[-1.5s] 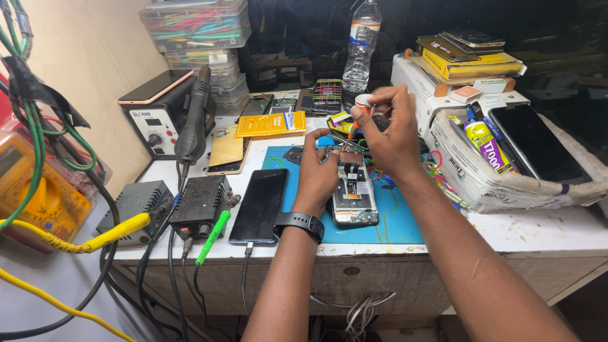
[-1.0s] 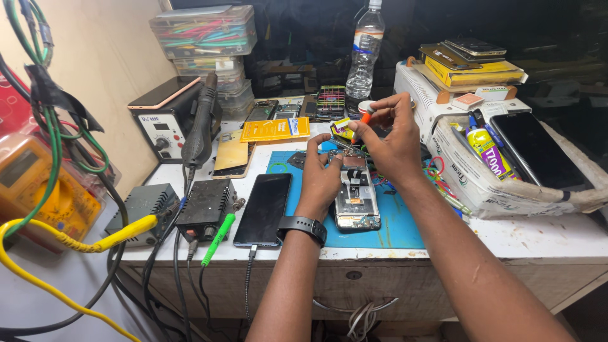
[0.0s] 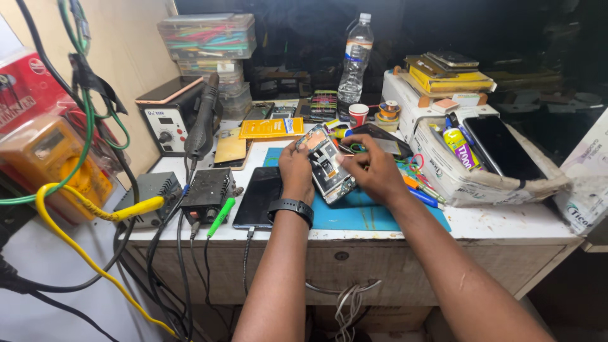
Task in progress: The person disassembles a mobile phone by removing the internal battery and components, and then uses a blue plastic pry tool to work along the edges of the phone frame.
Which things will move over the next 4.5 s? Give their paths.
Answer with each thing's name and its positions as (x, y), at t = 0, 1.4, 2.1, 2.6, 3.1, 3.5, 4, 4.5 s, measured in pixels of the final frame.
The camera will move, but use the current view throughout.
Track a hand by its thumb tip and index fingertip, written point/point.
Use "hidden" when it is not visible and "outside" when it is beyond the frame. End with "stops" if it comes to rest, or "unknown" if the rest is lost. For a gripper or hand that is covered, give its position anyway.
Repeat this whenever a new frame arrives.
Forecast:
opened black smartphone: (325, 164) (320, 161) (320, 162) (318, 164) (320, 163) (320, 164) (323, 159) (339, 161)
blue plastic pry tool: (422, 197) (422, 197) (401, 182) (402, 175) (399, 139) (404, 123) (395, 101) (375, 90)
left hand: (302, 144)/(305, 139) (300, 131)/(308, 127) (299, 123)/(313, 134) (307, 126)/(316, 131) (311, 125)/(320, 138) (313, 127)/(317, 134) (328, 130)/(308, 128) (333, 132)/(327, 131)
right hand: (341, 161)/(347, 145) (411, 139)/(406, 134) (398, 186)/(404, 176) (406, 178)/(412, 174) (413, 139)/(409, 133) (408, 136)/(412, 137) (401, 103)/(400, 102) (382, 98)/(380, 96)

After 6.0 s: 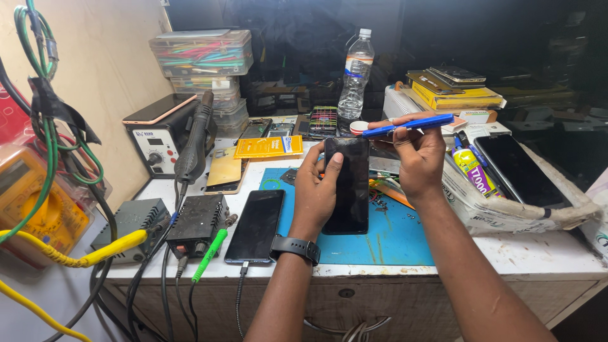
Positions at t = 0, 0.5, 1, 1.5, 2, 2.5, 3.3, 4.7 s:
blue plastic pry tool: (407, 125) (419, 114) (410, 116) (408, 117) (405, 119) (406, 120) (397, 126) (393, 128)
left hand: (339, 154)/(339, 142) (369, 169)/(330, 134) (377, 178)/(348, 132) (377, 178)/(349, 139) (375, 177)/(346, 142) (360, 168)/(327, 137) (362, 168)/(328, 137) (353, 163)/(316, 135)
right hand: (398, 125)/(400, 120) (418, 110)/(410, 109) (416, 112)/(404, 112) (415, 113)/(402, 113) (413, 115)/(401, 113) (409, 119)/(401, 114) (403, 120)/(390, 121) (385, 129)/(376, 128)

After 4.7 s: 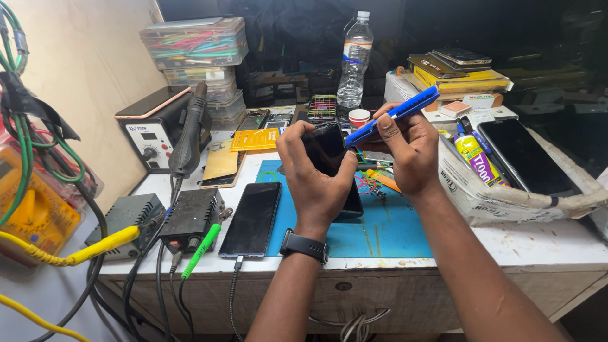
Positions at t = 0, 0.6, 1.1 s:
blue plastic pry tool: (391, 116) (387, 123) (384, 126)
left hand: (349, 153)/(310, 125) (343, 139)/(310, 131) (337, 140)/(304, 130)
right hand: (382, 117)/(374, 116) (383, 120)/(371, 123) (379, 123)/(369, 129)

